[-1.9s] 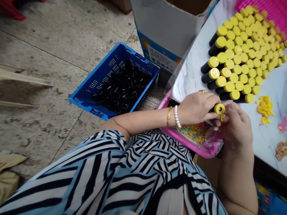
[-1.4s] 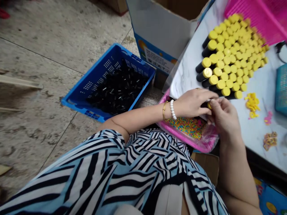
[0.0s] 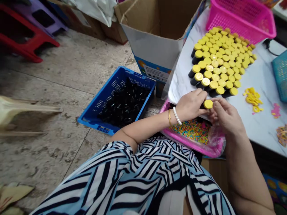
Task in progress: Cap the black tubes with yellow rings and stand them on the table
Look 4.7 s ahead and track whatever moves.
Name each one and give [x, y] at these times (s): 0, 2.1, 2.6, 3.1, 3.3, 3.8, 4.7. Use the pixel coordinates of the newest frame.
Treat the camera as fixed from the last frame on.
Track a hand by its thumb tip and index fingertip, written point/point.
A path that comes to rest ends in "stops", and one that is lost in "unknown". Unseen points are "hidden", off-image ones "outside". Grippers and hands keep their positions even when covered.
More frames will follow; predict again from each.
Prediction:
black tube: [203, 105] [219, 98] stops
yellow ring cap: [208, 104] [226, 96] stops
black tube: hidden hidden [190, 130] [201, 108] [202, 107] [204, 110] [206, 110]
yellow ring cap: hidden hidden hidden [242, 109] [239, 104] stops
left hand: [209, 109]/[203, 101] [181, 129]/[181, 130] [192, 133]/[199, 129] [201, 109]/[207, 104] [201, 110]/[207, 104] [202, 112]/[209, 106] [208, 113]/[211, 102]

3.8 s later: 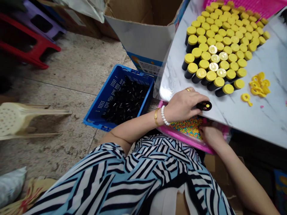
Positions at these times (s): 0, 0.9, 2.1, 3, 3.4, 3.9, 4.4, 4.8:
black tube: [204, 106] [205, 104] [203, 104] [199, 103] [199, 103] [200, 106] [221, 104] [227, 95]
yellow ring cap: [246, 97] [245, 97] [212, 105] [206, 103] [206, 102] [207, 105] [231, 104] [235, 92]
left hand: [200, 108]/[208, 102] [207, 110]/[211, 97] [206, 108]/[205, 101] [209, 100]/[205, 104] [207, 112]/[211, 93] [207, 111]/[208, 105] [199, 114]/[205, 93] [193, 121]/[194, 117]
right hand: [202, 129]/[203, 131] [244, 108]/[249, 97] [212, 112]/[214, 99] [206, 107]/[208, 98] [215, 115]/[221, 92] [205, 101]/[208, 98] [220, 104]/[227, 104] [253, 93]/[260, 91]

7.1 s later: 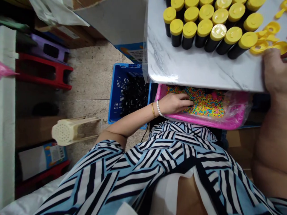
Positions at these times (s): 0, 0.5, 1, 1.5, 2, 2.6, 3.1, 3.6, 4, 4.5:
black tube: [186, 100] [198, 109] [192, 96] [196, 92] [203, 87] [197, 65] [200, 67] [220, 81] [216, 82] hidden
yellow ring cap: hidden hidden hidden [264, 62] outside [236, 80] [222, 74] [237, 75] [225, 76] [222, 80]
left hand: [187, 106]/[192, 104] [196, 112]/[201, 111] [191, 106]/[189, 106] [185, 103]/[189, 102] [198, 96]/[204, 88] [198, 76]/[198, 65] [201, 76]/[203, 68] [215, 83]/[221, 81] [217, 85]/[220, 83] [217, 82]/[219, 85]

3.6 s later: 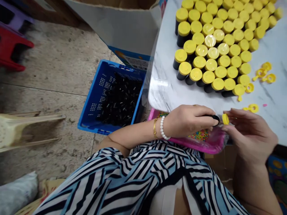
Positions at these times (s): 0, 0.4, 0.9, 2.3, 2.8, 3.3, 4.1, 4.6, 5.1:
black tube: [213, 120] [210, 119] hidden [172, 54] [175, 50] stops
yellow ring cap: [226, 119] [218, 120] [215, 122] [175, 43] [178, 41] stops
yellow ring cap: [253, 108] [253, 108] [253, 108] [253, 108] [250, 105] [243, 109] [236, 111] [239, 111] [240, 114]
left hand: [210, 125]/[215, 123] [212, 128]/[213, 124] [212, 125]/[212, 125] [167, 56]/[171, 37] [176, 129]/[178, 128] [186, 125]/[186, 123] [194, 115]/[195, 109] [184, 122]/[191, 120] [186, 127]/[191, 124]
right hand: [220, 126]/[233, 110] [214, 128]/[219, 112] [210, 126]/[214, 118] [239, 124]/[239, 113] [236, 111]/[246, 102] [236, 109]/[240, 101] [235, 107]/[237, 102] [233, 105]/[236, 101] [236, 108]/[238, 103]

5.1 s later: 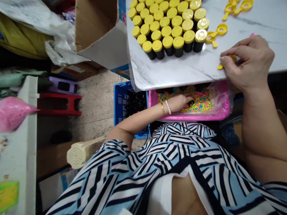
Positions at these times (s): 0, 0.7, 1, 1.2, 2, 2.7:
black tube: [190, 102] [165, 71] [168, 71] [169, 70] [169, 72] hidden
yellow ring cap: [230, 60] [218, 76] [204, 76] [202, 76] [171, 67] [167, 67]
left hand: [189, 104]/[194, 100] [165, 76]/[159, 65] [166, 79]/[164, 69] [165, 77]/[164, 65] [165, 74]/[161, 66] [163, 78]/[165, 67]
right hand: [222, 57]/[226, 51] [218, 82]/[215, 61] [208, 77]/[206, 52] [202, 74]/[199, 67] [167, 68]/[166, 62] [168, 73]/[167, 64]

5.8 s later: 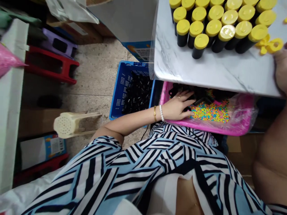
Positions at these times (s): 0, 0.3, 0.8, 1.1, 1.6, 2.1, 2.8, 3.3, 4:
black tube: hidden hidden [206, 102] [208, 105] [215, 112] [217, 106] [209, 109] [215, 78] [206, 71]
yellow ring cap: [276, 45] [276, 45] [276, 45] [276, 45] [276, 45] [274, 51] [272, 50] [282, 56] [250, 66]
left hand: [193, 112]/[196, 98] [203, 103]/[204, 98] [204, 100]/[211, 99] [209, 110]/[207, 111] [210, 116]/[223, 109] [211, 111]/[219, 106] [206, 113]/[212, 110] [210, 88]/[218, 79] [206, 78]/[210, 69]

